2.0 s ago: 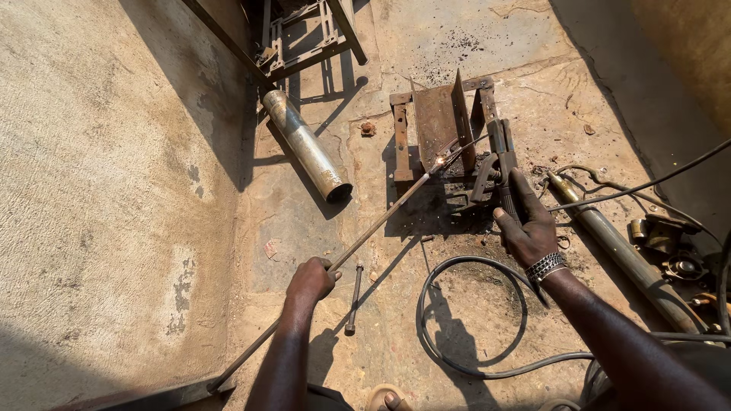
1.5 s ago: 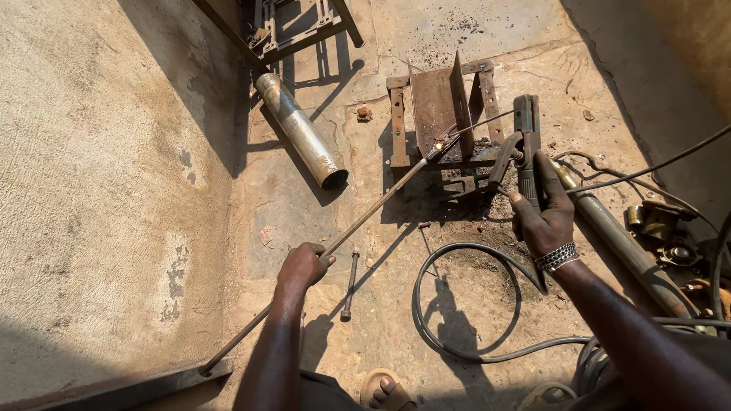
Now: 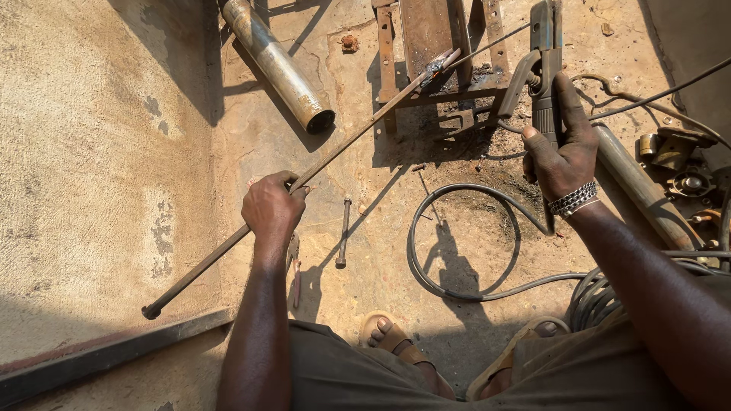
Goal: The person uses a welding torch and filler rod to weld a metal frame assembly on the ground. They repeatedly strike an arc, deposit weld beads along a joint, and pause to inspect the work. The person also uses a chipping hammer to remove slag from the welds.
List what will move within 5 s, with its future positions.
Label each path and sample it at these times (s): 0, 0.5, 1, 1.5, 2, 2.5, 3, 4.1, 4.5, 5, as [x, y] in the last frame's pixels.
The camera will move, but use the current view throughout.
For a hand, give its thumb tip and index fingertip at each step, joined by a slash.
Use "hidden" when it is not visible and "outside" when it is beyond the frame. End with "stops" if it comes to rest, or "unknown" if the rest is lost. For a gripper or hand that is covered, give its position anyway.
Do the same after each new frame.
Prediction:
long metal rod with forked end: [304, 179] [329, 196] [339, 214] [342, 216] [339, 215] [339, 217] [341, 213] [332, 208] stops
welding electrode holder with electrode and cable: [545, 89] [540, 92] [531, 100] [516, 106] [504, 100] [501, 104] stops
left hand: [307, 191]/[294, 182] [327, 202]/[317, 211] [342, 220]/[336, 231] [346, 221]/[339, 232] [344, 219]/[339, 231] [344, 220]/[334, 238] [343, 216]/[332, 239] [337, 208]/[325, 233] stops
right hand: [528, 129]/[564, 70] [524, 131]/[560, 75] [516, 139]/[550, 83] [499, 148]/[529, 96] [492, 146]/[518, 97] [492, 152]/[516, 104] [484, 153]/[508, 101] [489, 153]/[509, 104] [486, 154]/[508, 104] [485, 150]/[509, 97]

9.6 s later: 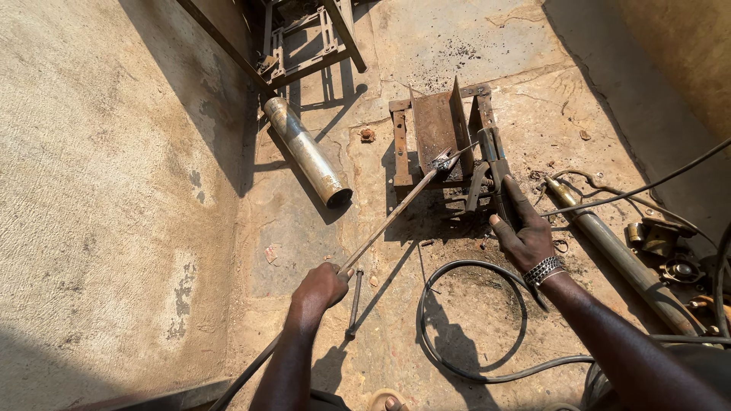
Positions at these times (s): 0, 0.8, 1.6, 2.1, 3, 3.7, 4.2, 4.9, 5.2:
welding electrode holder with electrode and cable: [501, 179] [502, 179] [501, 178] [500, 180] [500, 181] [503, 182] [520, 182] stops
right hand: [493, 219]/[511, 178] [497, 221]/[514, 179] [493, 218]/[512, 176] [493, 218]/[512, 176] [493, 220]/[510, 178] [494, 220]/[513, 179] [508, 215]/[532, 172] [512, 217]/[535, 176] [508, 214]/[531, 171]

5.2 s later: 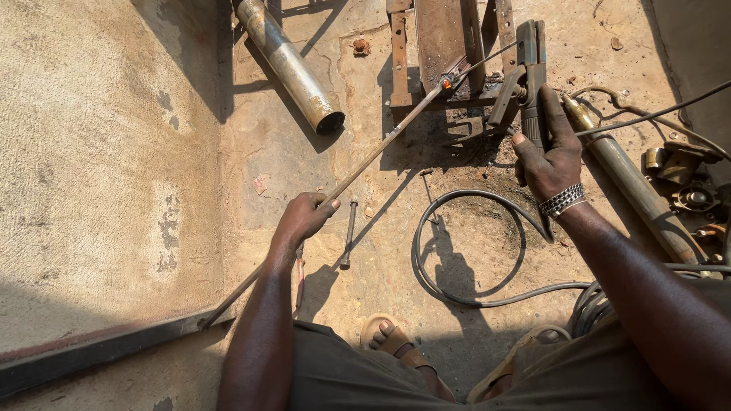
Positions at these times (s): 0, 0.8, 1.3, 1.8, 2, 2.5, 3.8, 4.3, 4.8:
long metal rod with forked end: [331, 198] [328, 187] [331, 186] [336, 199] [337, 187] [346, 194] [347, 192] [349, 191] [341, 194]
welding electrode holder with electrode and cable: [531, 98] [522, 98] [524, 93] [575, 99] [598, 97] [596, 103] [578, 100] [547, 92] [545, 92]
left hand: [338, 202]/[329, 215] [333, 182]/[322, 202] [333, 187]/[330, 194] [344, 200]/[331, 218] [340, 193]/[331, 207] [348, 195]/[340, 205] [347, 193]/[344, 197] [354, 186]/[348, 208] [332, 185]/[343, 206]
right hand: [516, 137]/[550, 85] [507, 141]/[535, 90] [508, 137]/[539, 85] [554, 132]/[604, 84] [572, 128]/[618, 86] [574, 131]/[614, 92] [554, 133]/[602, 86] [515, 136]/[563, 77] [517, 138]/[562, 78]

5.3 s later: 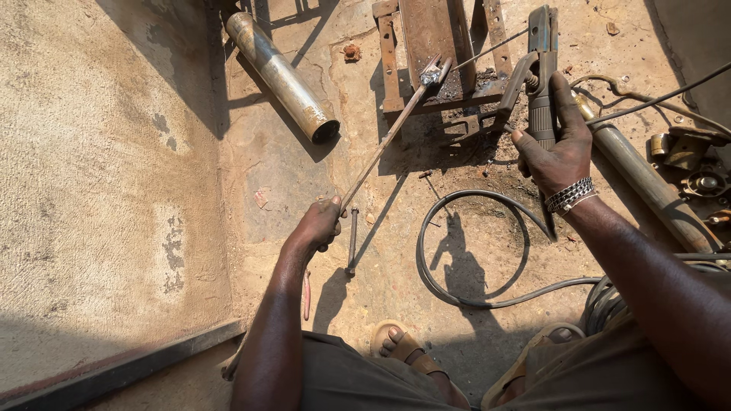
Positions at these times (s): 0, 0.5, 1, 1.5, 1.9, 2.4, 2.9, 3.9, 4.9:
long metal rod with forked end: [343, 204] [344, 201] [343, 202] [333, 199] [325, 197] [328, 186] stops
welding electrode holder with electrode and cable: [540, 90] [539, 90] [542, 91] [534, 91] [534, 91] [515, 91] [521, 88] [510, 86] [514, 85]
left hand: [334, 196]/[344, 217] [338, 196]/[344, 218] [342, 200]/[343, 220] [344, 196]/[337, 198] [338, 199]/[325, 193] [339, 188]/[325, 182] [342, 191]/[329, 183] [344, 188]/[332, 184] [347, 188]/[334, 184]
right hand: [517, 137]/[559, 73] [517, 135]/[559, 70] [520, 137]/[560, 73] [516, 137]/[554, 71] [513, 138]/[552, 76] [503, 142]/[526, 82] stops

